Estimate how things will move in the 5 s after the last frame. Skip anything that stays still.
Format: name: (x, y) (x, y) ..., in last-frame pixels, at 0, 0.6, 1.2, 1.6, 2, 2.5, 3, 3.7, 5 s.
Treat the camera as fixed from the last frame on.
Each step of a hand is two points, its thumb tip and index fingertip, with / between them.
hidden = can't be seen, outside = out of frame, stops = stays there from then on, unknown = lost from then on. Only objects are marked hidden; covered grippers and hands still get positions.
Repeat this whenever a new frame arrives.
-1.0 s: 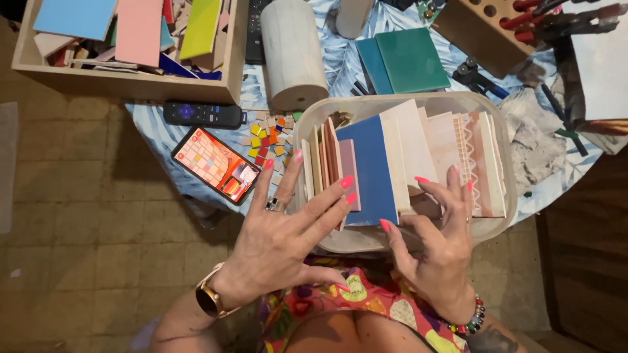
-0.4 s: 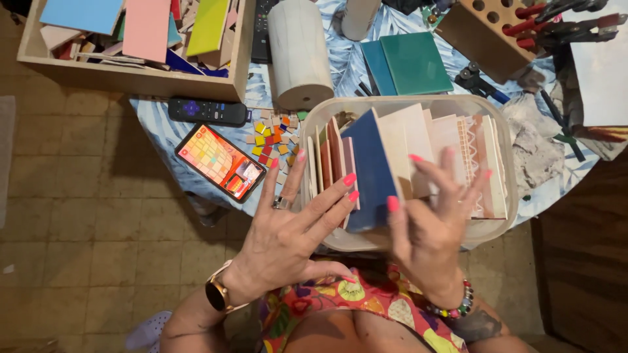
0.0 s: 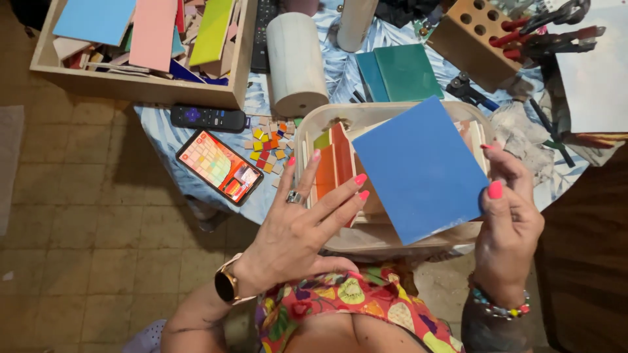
blue ceramic tile: (422, 170) (389, 235) (421, 229) (371, 241) (390, 181) (410, 62) (397, 75) (396, 57) (396, 57)
red-orange tile with cut corners: (341, 159) (365, 165) (365, 165) (365, 165) (365, 165) (365, 165) (365, 165) (364, 161) hidden
cream tile: (389, 155) (389, 155) (389, 155) (389, 155) (389, 155) (389, 155) (389, 155) hidden (360, 164)
left hand: (363, 277)/(365, 194) (274, 237)/(375, 205) (305, 243)/(372, 201) (349, 250)/(367, 221) (322, 202)/(350, 157) (248, 176)/(246, 127) (293, 198)/(304, 159) (387, 286)/(417, 203) (363, 273)/(357, 188)
right hand: (490, 186)/(477, 214) (453, 197)/(451, 212) (347, 279)/(337, 203) (402, 244)/(403, 188) (463, 161)/(460, 177) (445, 63)/(454, 70) (424, 75)/(433, 57) (442, 209)/(446, 195) (383, 235)/(410, 188)

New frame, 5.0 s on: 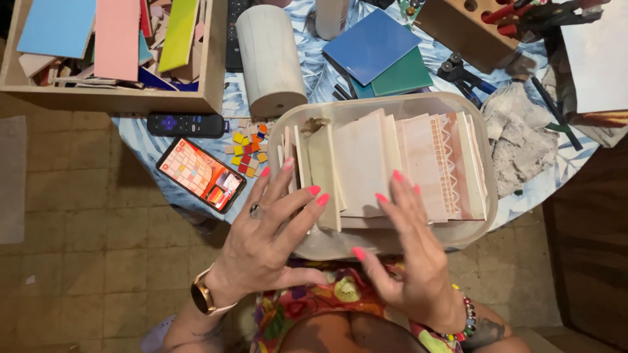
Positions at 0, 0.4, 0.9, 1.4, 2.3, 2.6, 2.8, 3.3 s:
pale grey-white tile: (361, 164) (326, 162) (320, 156) (336, 169) (341, 171) (333, 171) (316, 163) (356, 171)
cream tile: (323, 176) (310, 158) hidden hidden hidden hidden hidden hidden
dark teal tile: hidden hidden hidden (310, 169) (310, 171) (310, 169) (302, 158) (313, 168)
left hand: (332, 291)/(322, 202) (333, 279)/(323, 195) (334, 275)/(325, 199) (325, 270)/(307, 192) (311, 226)/(305, 195) (311, 228)/(305, 195) (323, 265)/(316, 198) (317, 228)/(316, 192)
right hand: (357, 247)/(380, 198) (337, 252)/(328, 217) (339, 249)/(325, 220) (343, 247)/(348, 212) (352, 240)/(355, 212) (336, 245)/(338, 214) (328, 249)/(319, 221) (364, 232)/(379, 218)

